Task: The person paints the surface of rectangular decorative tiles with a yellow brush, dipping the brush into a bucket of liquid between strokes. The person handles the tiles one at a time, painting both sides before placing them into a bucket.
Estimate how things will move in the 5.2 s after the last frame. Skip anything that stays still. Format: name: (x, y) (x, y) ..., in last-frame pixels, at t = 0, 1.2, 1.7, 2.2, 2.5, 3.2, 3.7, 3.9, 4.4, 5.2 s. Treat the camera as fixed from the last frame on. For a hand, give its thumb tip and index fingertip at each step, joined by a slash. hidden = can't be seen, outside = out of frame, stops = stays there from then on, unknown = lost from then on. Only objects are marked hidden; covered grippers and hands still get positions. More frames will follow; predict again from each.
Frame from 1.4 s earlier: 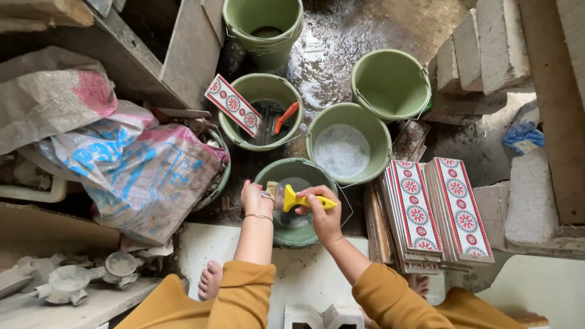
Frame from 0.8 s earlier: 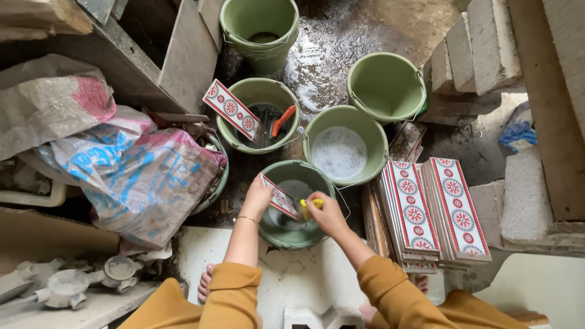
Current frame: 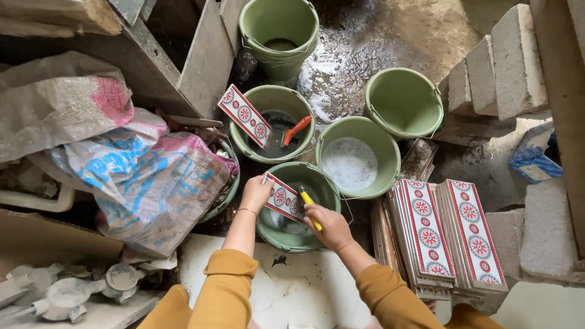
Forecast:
yellow paint brush: (307, 203) (305, 188) (314, 197) (309, 192) (308, 198) (295, 192) (307, 201) (296, 187) (296, 193) (299, 200)
red and white patterned tile: (284, 198) (286, 201) (283, 204) (281, 191) (277, 190) (275, 190) (281, 192) (276, 187) (277, 189) (281, 225)
left hand: (273, 183)/(273, 184) (272, 201)/(281, 197) (260, 205)/(273, 195) (268, 178)/(271, 177) (257, 174)/(262, 179) (257, 179)/(260, 183) (264, 183)/(263, 180) (263, 181)/(262, 178) (264, 185)/(263, 181) (270, 246)/(273, 249)
right hand: (306, 219)/(307, 216) (321, 172)/(316, 178) (315, 194)/(314, 191) (325, 188)/(318, 187) (319, 191)/(314, 190) (304, 189)/(300, 189) (303, 205)/(302, 205) (305, 182)/(297, 181) (305, 190)/(298, 190) (299, 200)/(297, 195)

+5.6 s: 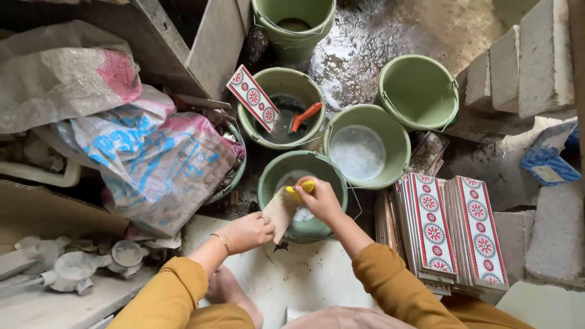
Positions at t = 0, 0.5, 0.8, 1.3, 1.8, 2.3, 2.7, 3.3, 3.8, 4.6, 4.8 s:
yellow paint brush: (297, 190) (304, 196) (296, 192) (315, 189) (312, 187) (306, 182) (326, 186) (329, 186) (325, 182) (326, 181) (320, 188)
red and white patterned tile: (279, 214) (274, 204) (275, 198) (283, 195) (286, 191) (284, 190) (301, 188) (276, 116) (260, 105) (253, 106) (253, 106)
left hand: (267, 230)/(266, 236) (251, 215)/(250, 201) (262, 194)/(254, 174) (262, 191)/(257, 176) (265, 187)/(260, 174) (275, 187)/(272, 174) (295, 187)/(301, 179) (274, 118)/(273, 121) (250, 86)/(251, 78) (331, 142)/(340, 130) (406, 182)/(415, 176)
right hand: (296, 190)/(296, 187) (309, 189)/(307, 189) (315, 179)/(313, 179) (321, 185)/(322, 184) (311, 190)/(312, 187) (305, 182)/(305, 179) (327, 181)/(324, 181) (331, 178)/(329, 179) (323, 172)/(320, 171) (332, 176)/(328, 173) (336, 198)/(335, 195)

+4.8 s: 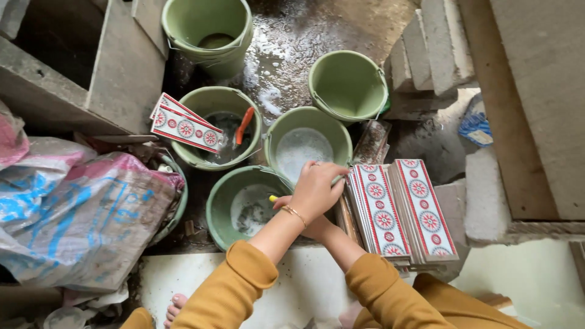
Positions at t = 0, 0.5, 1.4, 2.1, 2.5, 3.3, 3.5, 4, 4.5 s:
yellow paint brush: (274, 199) (276, 220) stops
red and white patterned tile: (425, 206) (425, 206) (412, 210) (399, 204) (379, 207) (390, 210) (410, 213) (428, 214) (423, 215)
red and white patterned tile: hidden hidden hidden (474, 221) (451, 219) (447, 222) (472, 226) (518, 229) (500, 226)
red and white patterned tile: hidden hidden hidden hidden hidden (410, 231) (431, 240) (449, 239) (441, 239)
left hand: (342, 181)/(349, 174) (358, 194)/(357, 183) (424, 211)/(399, 189) (397, 206)/(389, 183) (401, 208)/(373, 178) (429, 230)/(381, 187) (448, 233)/(399, 195) (466, 230)/(415, 199) (467, 229)/(413, 206)
right hand: (280, 210)/(280, 207) (389, 165)/(397, 156) (385, 180)/(396, 160) (428, 185)/(440, 161) (395, 203)/(407, 173) (420, 193)/(422, 179) (438, 190)/(436, 181) (462, 184)/(447, 186) (456, 181)/(433, 188)

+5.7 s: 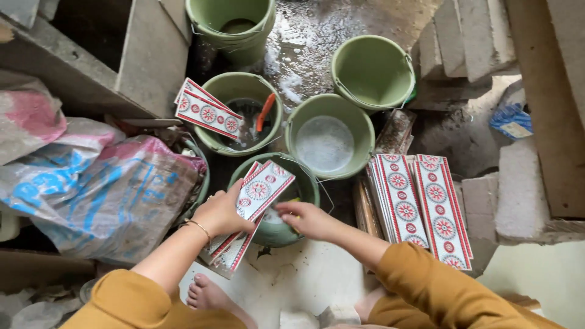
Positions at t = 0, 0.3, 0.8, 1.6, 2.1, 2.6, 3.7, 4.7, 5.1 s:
yellow paint brush: (292, 200) (291, 199) (289, 198) (281, 206) (287, 192) (268, 186) (260, 194) (258, 200) (248, 212)
red and white patterned tile: (249, 203) (235, 198) (244, 190) (250, 197) (249, 193) (254, 192) (259, 196) (258, 192) (243, 192)
red and white patterned tile: (239, 243) (212, 237) (218, 199) (221, 220) stops
left hand: (256, 231)/(240, 181) (239, 224)/(235, 177) (246, 194)/(253, 177) (242, 189)/(238, 186) (236, 179)/(243, 176) (240, 175)/(246, 169) (230, 181)/(239, 177) (236, 179)/(246, 179) (216, 181)/(240, 182)
right hand: (284, 218)/(275, 207) (279, 224)/(278, 216) (294, 213)/(291, 209) (292, 210)/(290, 209) (292, 189)/(291, 186) (285, 178)/(284, 181) (278, 187)/(277, 189) (276, 196)/(276, 199) (264, 212)/(266, 213)

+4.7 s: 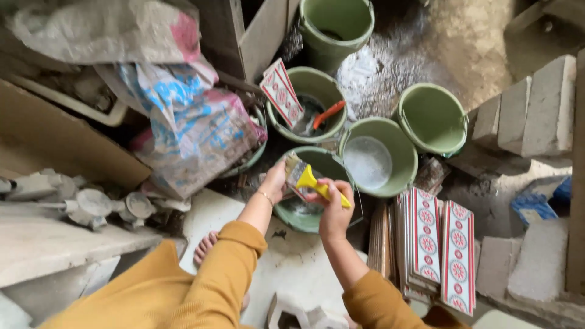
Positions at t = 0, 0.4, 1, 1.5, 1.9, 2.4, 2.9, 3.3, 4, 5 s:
yellow paint brush: (312, 181) (303, 187) (309, 179) (316, 172) (316, 173) (308, 164) (322, 190) (349, 165) (334, 182) (330, 166)
red and white patterned tile: (299, 178) (294, 172) (293, 181) (297, 177) (296, 175) (294, 176) (307, 178) (316, 189) (300, 173) (304, 181)
left hand: (286, 160)/(292, 164) (277, 153)/(292, 163) (291, 166)/(288, 166) (289, 154)/(290, 159) (284, 150)/(289, 157) (282, 153)/(291, 158) (307, 172)/(306, 164) (311, 170)/(318, 176) (298, 172)/(300, 161) (295, 157)/(306, 165)
right hand: (332, 183)/(330, 185) (321, 192)/(321, 193) (322, 179)/(320, 179) (331, 166)/(325, 166) (331, 170)/(325, 172) (324, 164)/(317, 168) (317, 186)/(316, 186) (365, 154)/(360, 158) (328, 180)/(330, 179) (353, 160)/(345, 165)

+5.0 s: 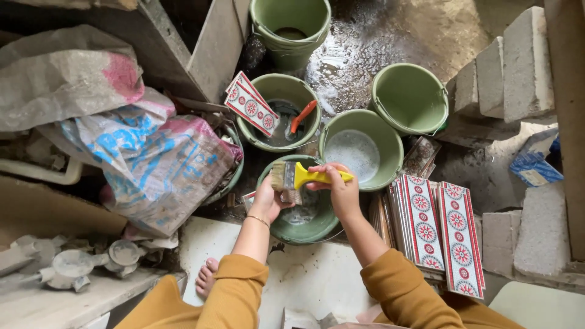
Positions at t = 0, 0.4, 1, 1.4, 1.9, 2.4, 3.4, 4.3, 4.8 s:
yellow paint brush: (306, 175) (306, 168) (316, 161) (328, 151) (312, 174) (319, 181) (304, 187) (300, 184) (307, 184)
red and white patterned tile: (289, 190) (290, 186) (297, 180) (299, 178) (290, 195) (289, 196) (289, 198) (288, 194) (288, 191)
left hand: (274, 168)/(288, 174) (301, 187)/(292, 177) (295, 185)/(296, 178) (295, 187)/(294, 177) (269, 199)/(277, 187) (271, 199)/(280, 188) (264, 169)/(272, 166) (261, 169)/(269, 168) (262, 167)/(266, 172)
right hand: (328, 166)/(322, 172) (327, 156)/(320, 162) (332, 149)/(325, 155) (349, 139)/(342, 145) (336, 162)/(332, 166) (335, 173)/(332, 175) (324, 174)/(319, 176) (321, 170)/(316, 173) (328, 174)/(323, 176)

